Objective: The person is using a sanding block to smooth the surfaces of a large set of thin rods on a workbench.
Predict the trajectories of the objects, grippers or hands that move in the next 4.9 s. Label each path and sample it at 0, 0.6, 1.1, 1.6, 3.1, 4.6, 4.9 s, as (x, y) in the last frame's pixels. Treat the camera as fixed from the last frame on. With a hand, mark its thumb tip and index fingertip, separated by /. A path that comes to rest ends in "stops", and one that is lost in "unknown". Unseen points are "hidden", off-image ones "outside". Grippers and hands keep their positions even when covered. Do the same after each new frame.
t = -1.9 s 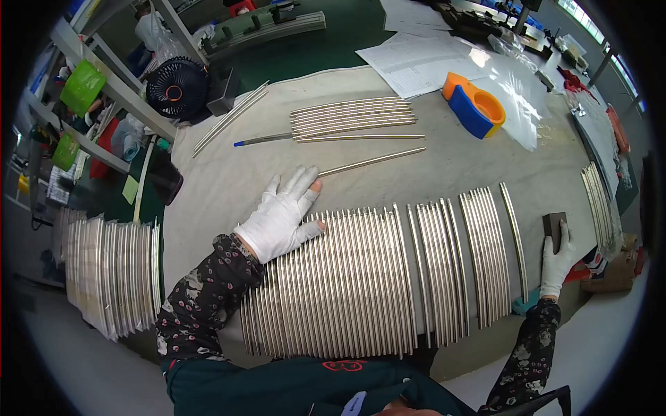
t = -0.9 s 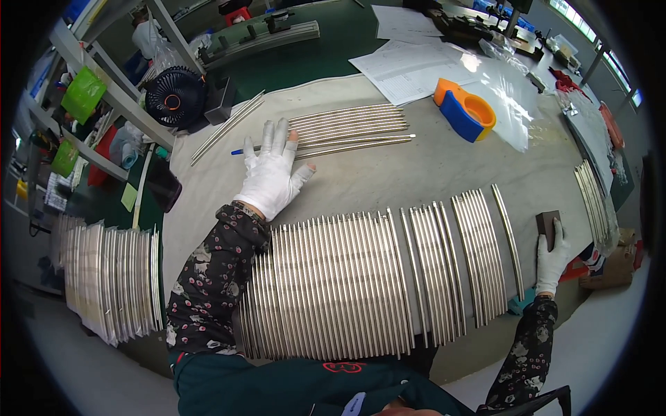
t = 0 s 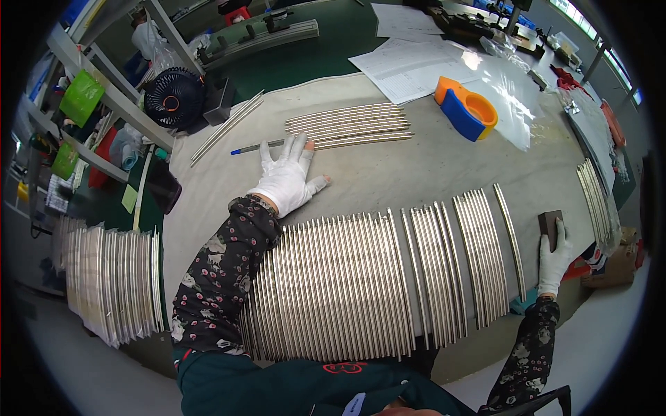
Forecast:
dark brown sanding block: (551, 225) (545, 222) (544, 222) (544, 221) (542, 218) (542, 218) (550, 264)
right hand: (547, 238)/(559, 219) (538, 231)/(552, 215) (536, 233)/(551, 217) (535, 232)/(551, 216) (532, 229)/(547, 214) (533, 228)/(548, 212) (536, 276)/(557, 257)

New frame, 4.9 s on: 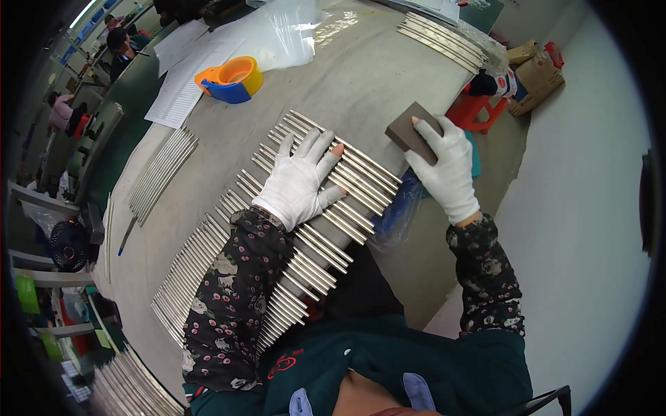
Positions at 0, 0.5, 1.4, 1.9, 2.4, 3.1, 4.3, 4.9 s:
dark brown sanding block: (414, 132) (385, 165) (413, 243) (386, 247) (387, 271) (380, 268) (367, 279) (370, 286)
batch of thin metal rods: (316, 196) (316, 197) (315, 202) (310, 204) (309, 204) (312, 202) (305, 205) (311, 199)
left hand: (342, 192)/(335, 146) (344, 192)/(337, 147) (336, 187)/(328, 141) (252, 253)/(239, 200) (285, 258)/(279, 203) (299, 234)/(290, 186) (237, 256)/(221, 203) (260, 210)/(239, 165)
right hand: (410, 155)/(417, 120) (387, 191)/(383, 158) (408, 267)/(413, 237) (384, 275)/(384, 244) (386, 296)/(384, 266) (380, 292)/(377, 263) (367, 302)/(364, 274) (370, 308)/(367, 282)

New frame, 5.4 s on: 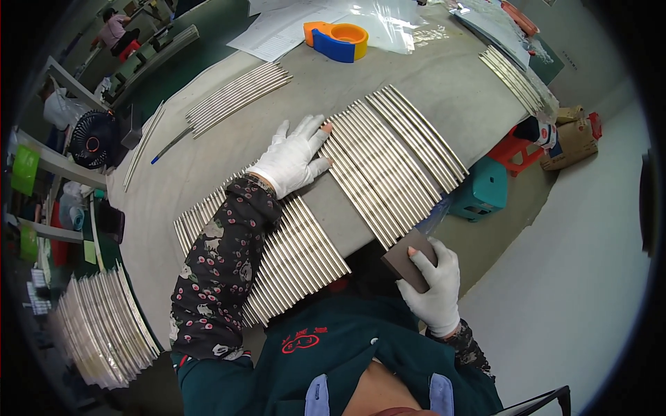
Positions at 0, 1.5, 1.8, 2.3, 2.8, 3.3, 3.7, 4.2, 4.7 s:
dark brown sanding block: (411, 259) (441, 231) (431, 251) (427, 235) (432, 231) (442, 238) (449, 244) (452, 240) (448, 237)
thin metal rod: hidden hidden hidden hidden hidden (361, 178) (365, 186) (354, 178) (268, 132)
left hand: (327, 163)/(327, 126) (349, 192)/(349, 140) (345, 176)/(346, 133) (338, 205)/(344, 157) (352, 192)/(358, 157) (356, 185)/(364, 175) (348, 194)/(360, 183) (345, 175)/(351, 170) (263, 143)/(268, 138)
right hand: (402, 283)/(413, 252) (430, 258)/(443, 222) (422, 277)/(435, 243) (416, 261)/(430, 226) (421, 256)/(437, 221) unknown

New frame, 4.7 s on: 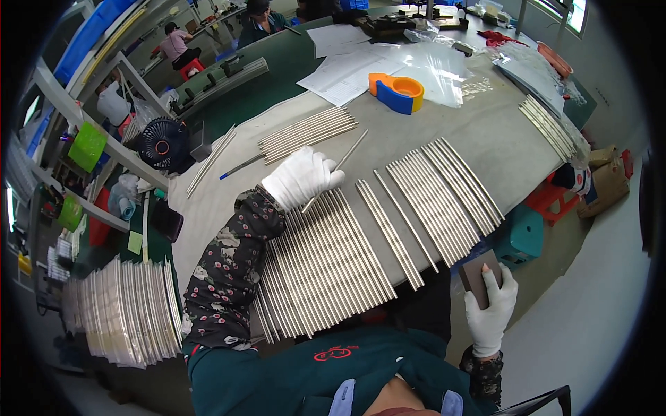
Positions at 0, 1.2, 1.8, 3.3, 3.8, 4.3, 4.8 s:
dark brown sanding block: (482, 277) (493, 274) (493, 272) (491, 275) (485, 277) (463, 292) (448, 291)
thin metal rod: (336, 170) (326, 164) (326, 164) (318, 150) (310, 146) stops
left hand: (329, 179)/(335, 175) (287, 173)/(282, 168) (288, 179)/(282, 175) (289, 169)/(280, 167) (339, 210)/(343, 172) (390, 251)/(405, 207) (384, 254)/(401, 210)
right hand: (472, 295)/(487, 269) (486, 297)/(498, 262) (486, 295)/(498, 260) (485, 299)/(498, 264) (476, 301)/(492, 269) (451, 314)/(467, 284) (438, 313)/(453, 283)

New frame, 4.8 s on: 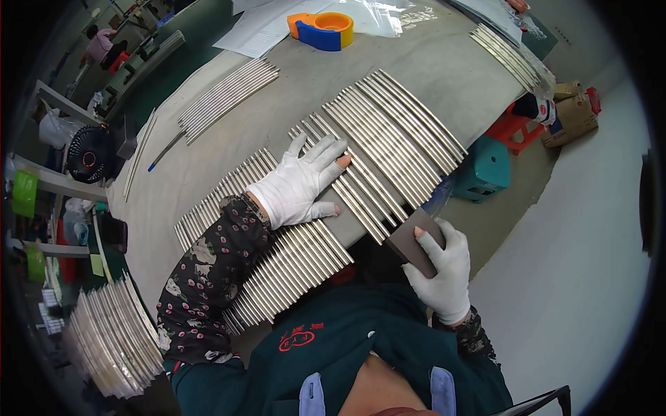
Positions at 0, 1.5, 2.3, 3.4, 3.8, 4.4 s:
dark brown sanding block: (415, 241) (442, 217) (421, 191) (414, 193) (435, 217) (444, 230)
left hand: (334, 211)/(344, 157) (354, 197)/(360, 145) (365, 197)/(368, 148) (359, 201)/(363, 151) (357, 203)/(367, 151) unknown
right hand: (408, 266)/(419, 233) (432, 241)/(447, 208) (422, 221)/(426, 187) (410, 219)/(416, 186) (427, 244)/(436, 211) (434, 254)/(440, 222)

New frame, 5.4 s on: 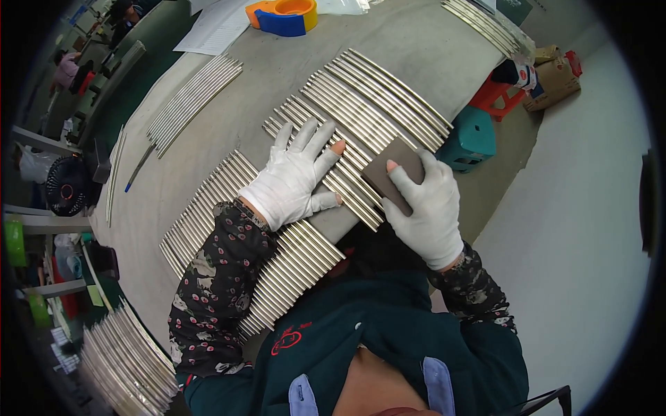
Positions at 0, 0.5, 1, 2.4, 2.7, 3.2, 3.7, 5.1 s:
dark brown sanding block: (393, 174) (430, 210) (399, 191) (442, 214) (430, 181) (424, 183) (419, 175) (399, 197)
batch of thin metal rods: (357, 133) (357, 136) (356, 133) (372, 132) stops
large batch of thin metal rods: (249, 241) (249, 241) (249, 241) (294, 200) stops
left hand: (341, 203)/(342, 142) (340, 202)/(338, 144) (340, 199)/(339, 140) (349, 182)/(345, 129) (353, 181)/(350, 133) (353, 190)/(350, 138) (350, 187)/(347, 134) (339, 211)/(341, 154)
right hand: (398, 208)/(400, 172) (424, 237)/(432, 202) (398, 218)/(401, 183) (433, 238)/(444, 205) (422, 205)/(433, 170) (416, 201)/(419, 167) (417, 200)/(421, 166) (400, 225)/(400, 191)

